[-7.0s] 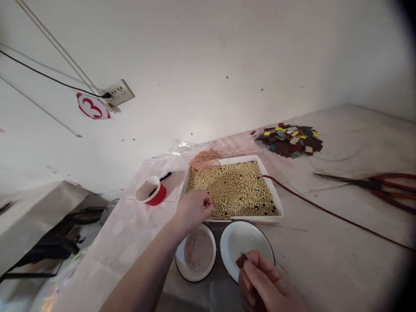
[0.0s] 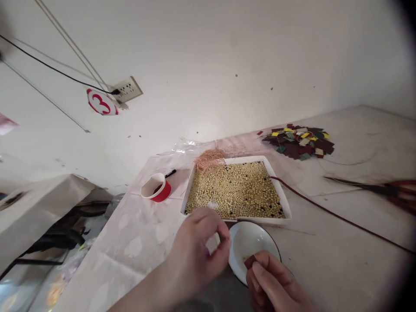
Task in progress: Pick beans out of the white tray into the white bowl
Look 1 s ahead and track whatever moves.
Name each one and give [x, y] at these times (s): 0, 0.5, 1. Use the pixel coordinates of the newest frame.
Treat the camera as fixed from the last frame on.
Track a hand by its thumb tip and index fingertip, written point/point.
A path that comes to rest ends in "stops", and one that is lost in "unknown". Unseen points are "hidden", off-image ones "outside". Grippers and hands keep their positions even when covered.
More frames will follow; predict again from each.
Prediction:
left hand: [221, 237]/[225, 240] [241, 267]/[248, 273] [241, 264]/[247, 276]

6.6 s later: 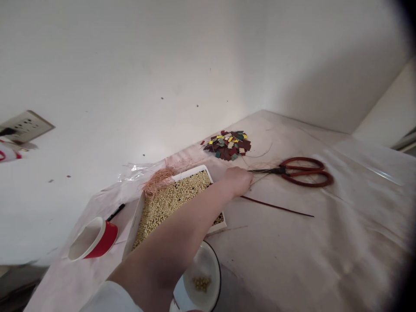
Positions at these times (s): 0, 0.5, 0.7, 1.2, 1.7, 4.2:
left hand: [250, 187]/[250, 181] [213, 172]/[212, 182] [167, 216]/[169, 231] outside outside [152, 310]/outside

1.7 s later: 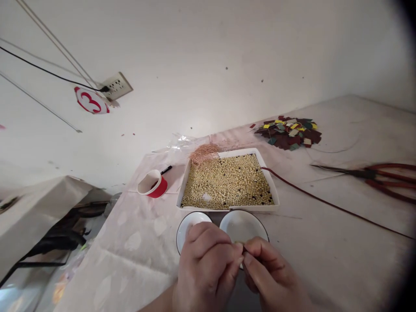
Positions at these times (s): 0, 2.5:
left hand: [235, 251]/[242, 257] [222, 238]/[226, 242]

